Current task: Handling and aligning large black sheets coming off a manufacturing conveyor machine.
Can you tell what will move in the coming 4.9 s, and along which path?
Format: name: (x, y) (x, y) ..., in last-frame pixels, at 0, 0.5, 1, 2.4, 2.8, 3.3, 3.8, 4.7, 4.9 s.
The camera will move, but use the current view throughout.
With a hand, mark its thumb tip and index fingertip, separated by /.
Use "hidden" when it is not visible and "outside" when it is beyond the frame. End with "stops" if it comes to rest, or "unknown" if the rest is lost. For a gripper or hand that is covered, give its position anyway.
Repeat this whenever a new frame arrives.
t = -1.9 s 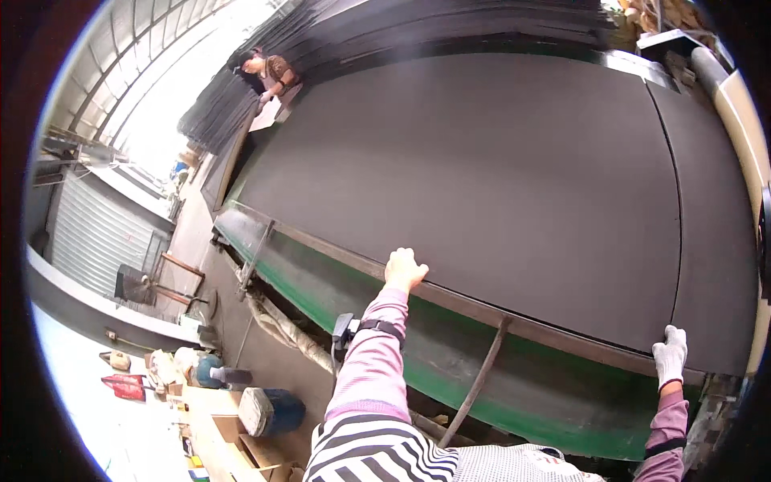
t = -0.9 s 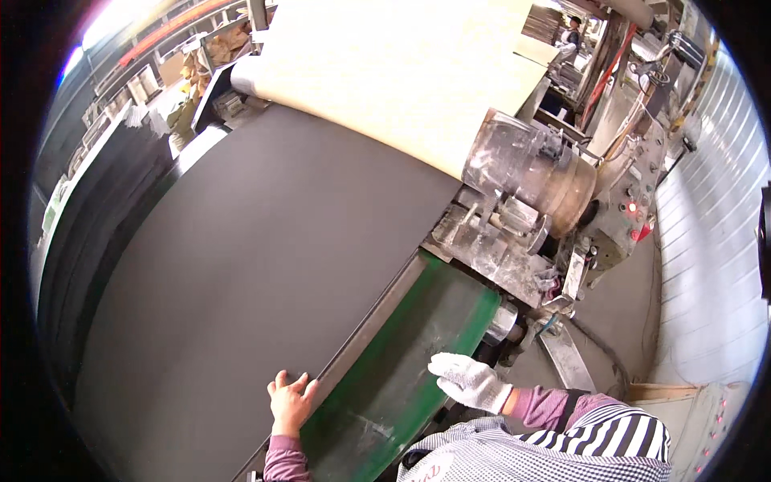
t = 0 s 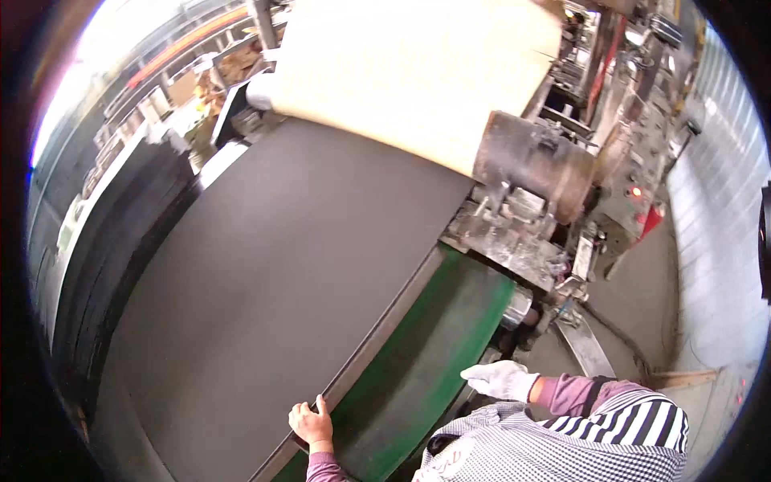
large black sheet: (271, 283) (203, 333) (291, 275) (357, 168) (357, 168) hidden hidden hidden hidden
large black sheet: (120, 446) (120, 446) (120, 446) (245, 296) (270, 285) (287, 270) (287, 254) (290, 276) (296, 268)
left hand: (319, 397)/(309, 406) (294, 416)/(287, 415) (330, 392)/(320, 390) (262, 463)/(259, 461) (291, 432)/(288, 433) (327, 372)/(323, 365) (282, 432)/(282, 438) (303, 402)/(298, 418) (295, 403)/(293, 403)
right hand: (470, 385)/(462, 377) (477, 351)/(468, 349) (474, 380)/(468, 372) (393, 284)/(391, 283) (419, 245)/(418, 240) (415, 384)/(402, 374) (459, 396)/(450, 388) (458, 393)/(449, 384) (460, 400)/(451, 394)

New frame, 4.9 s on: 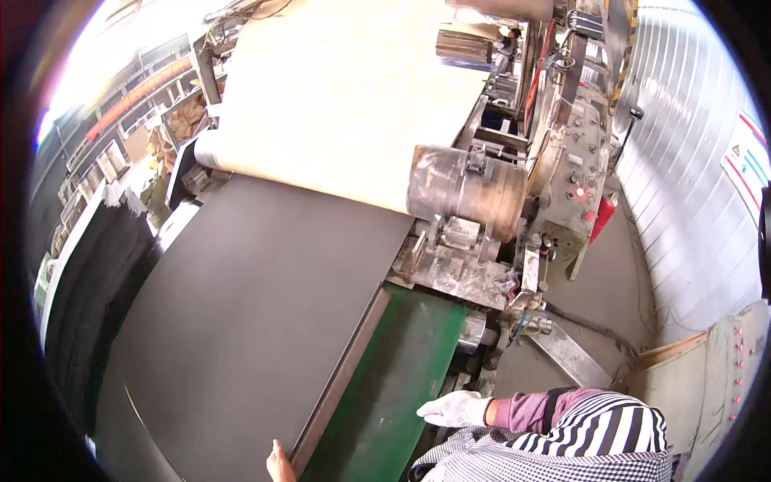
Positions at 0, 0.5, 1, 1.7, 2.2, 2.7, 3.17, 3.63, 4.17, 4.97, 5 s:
large black sheet: (259, 319) (255, 330) (265, 305) (265, 305) (265, 305) hidden hidden hidden hidden hidden hidden
large black sheet: (123, 446) (123, 446) (163, 448) (208, 361) (243, 318) (243, 334) (214, 338) stops
left hand: (281, 446)/(280, 447) (301, 444)/(296, 453) outside outside (300, 449)/(296, 445) (270, 462)/(270, 467) (279, 443)/(281, 449) (341, 384)/(338, 382) (282, 409)/(280, 401) (293, 463)/(283, 462) (276, 479)/(268, 479)
right hand: (435, 420)/(427, 416) (428, 399)/(421, 395) (299, 420)/(289, 406) (351, 310)/(351, 310) (385, 321)/(377, 310) (402, 404)/(386, 393) (506, 419)/(512, 417) (580, 460)/(578, 460) (577, 454)/(575, 452) (315, 408)/(305, 398) (304, 416)/(295, 406)

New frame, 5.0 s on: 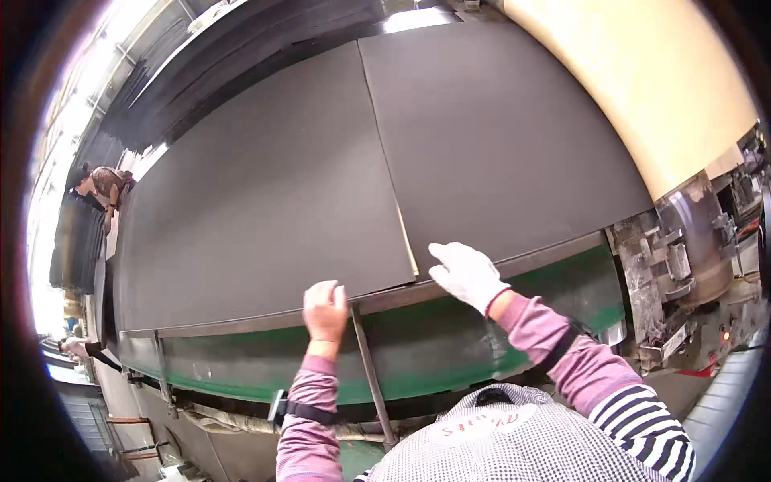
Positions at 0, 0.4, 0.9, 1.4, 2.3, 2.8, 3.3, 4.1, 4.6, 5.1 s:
large black sheet: (265, 199) (287, 185) (413, 147) (480, 148) (520, 128) (432, 147) (403, 160) (528, 122) stops
large black sheet: hidden hidden hidden hidden hidden (158, 263) (158, 263) (222, 231) (376, 143) (447, 153)
left hand: (348, 294)/(341, 287) (276, 309)/(271, 308) (341, 301)/(340, 296) (443, 273)/(439, 268) (425, 244)/(419, 239) (398, 273)/(388, 275) (405, 278)/(396, 278) (307, 286)/(303, 294) (297, 301)/(292, 301) (387, 283)/(384, 278)
right hand: (452, 269)/(451, 253) (501, 253)/(498, 232) (581, 219)/(578, 215) (574, 305)/(576, 291) (619, 393)/(618, 389) (617, 361)/(613, 357) (521, 307)/(517, 295) (435, 260)/(434, 246) (521, 231)/(519, 226) (577, 289)/(582, 271)

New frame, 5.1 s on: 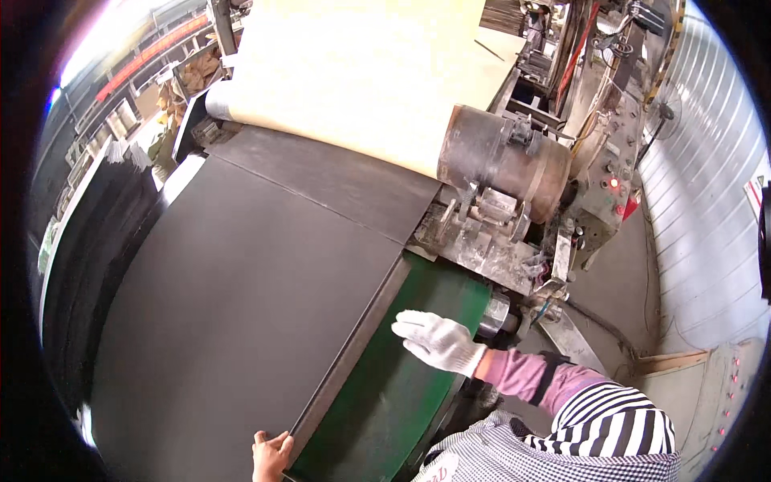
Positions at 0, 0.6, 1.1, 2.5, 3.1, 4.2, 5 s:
large black sheet: (235, 319) (296, 214) (296, 214) (296, 214) (296, 214) (318, 218) (347, 173)
large black sheet: hidden hidden hidden hidden hidden (193, 378) (225, 324)
left hand: (288, 440)/(285, 435) (320, 354)/(314, 353) (290, 369)/(287, 355) (293, 373)/(295, 352) (296, 372)/(295, 351) (366, 309)/(355, 298) (267, 464)/(264, 465)
right hand: (409, 342)/(400, 326) (606, 195)/(606, 197) (604, 170)/(611, 175) (604, 174)/(609, 173) (606, 176)/(610, 173) (610, 192)/(609, 182) (374, 267)/(374, 267)

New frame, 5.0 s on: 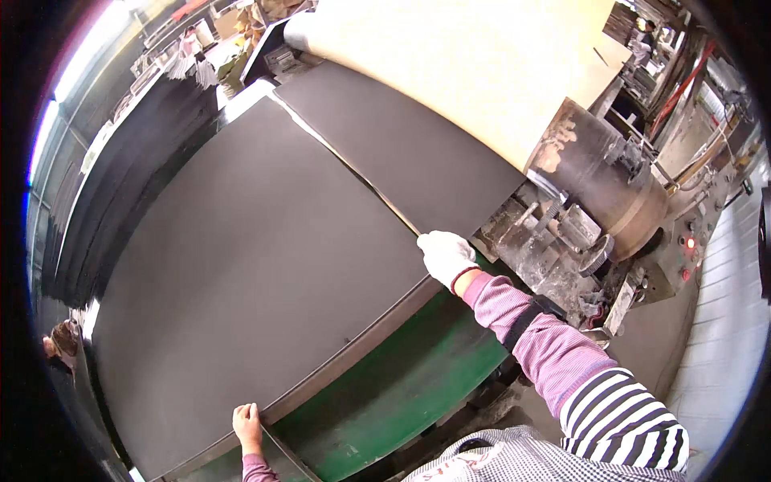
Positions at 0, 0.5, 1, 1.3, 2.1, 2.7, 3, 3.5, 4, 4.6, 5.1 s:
large black sheet: (247, 271) (293, 240) (345, 196) (380, 152) (380, 152) (380, 152) (380, 152) (344, 200) (290, 252) (232, 282) (232, 282)
streaked black sheet: hidden hidden hidden hidden hidden hidden hidden (134, 397) (134, 397) (156, 368) (164, 346)
left hand: (253, 407)/(250, 407) (303, 375)/(292, 378) (352, 325)/(340, 321) (371, 292)/(356, 299) (333, 319)/(331, 294) (324, 320)/(325, 296) (326, 324)/(326, 299) (336, 335)/(328, 332) (376, 318)/(361, 316) (221, 424)/(215, 424) (213, 434)/(205, 433)
right hand: (428, 248)/(427, 247) (487, 278)/(481, 266) (612, 335)/(616, 321) (653, 293)/(657, 283) (683, 230)/(687, 232) (682, 233)/(687, 229) (683, 232)/(687, 230) (677, 296)/(678, 292) (569, 401)/(568, 401) (290, 381)/(284, 364) (331, 344)/(327, 327)

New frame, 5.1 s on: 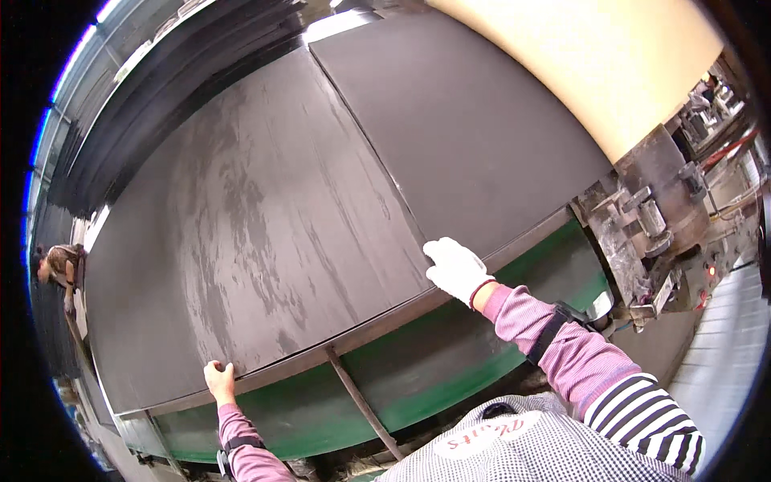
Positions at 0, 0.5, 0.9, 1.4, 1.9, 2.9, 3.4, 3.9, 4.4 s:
streaked black sheet: (235, 235) (341, 171) (406, 155) (336, 180) (406, 163) (279, 208) (320, 188) (433, 151) (497, 124)
left hand: (228, 365)/(217, 363) (247, 361)/(238, 352) (282, 346)/(278, 344) (372, 315)/(359, 310) (440, 274)/(423, 273) (416, 287)/(399, 284) (420, 280)/(400, 274) (361, 291)/(352, 295) (422, 249)/(412, 254)
right hand: (433, 270)/(431, 252) (499, 224)/(491, 215) (532, 200)/(527, 196) (554, 326)/(554, 317) (576, 359)/(578, 349) (566, 369)/(563, 358) (571, 382)/(570, 371) (567, 396)/(562, 386) (572, 373)/(567, 371)

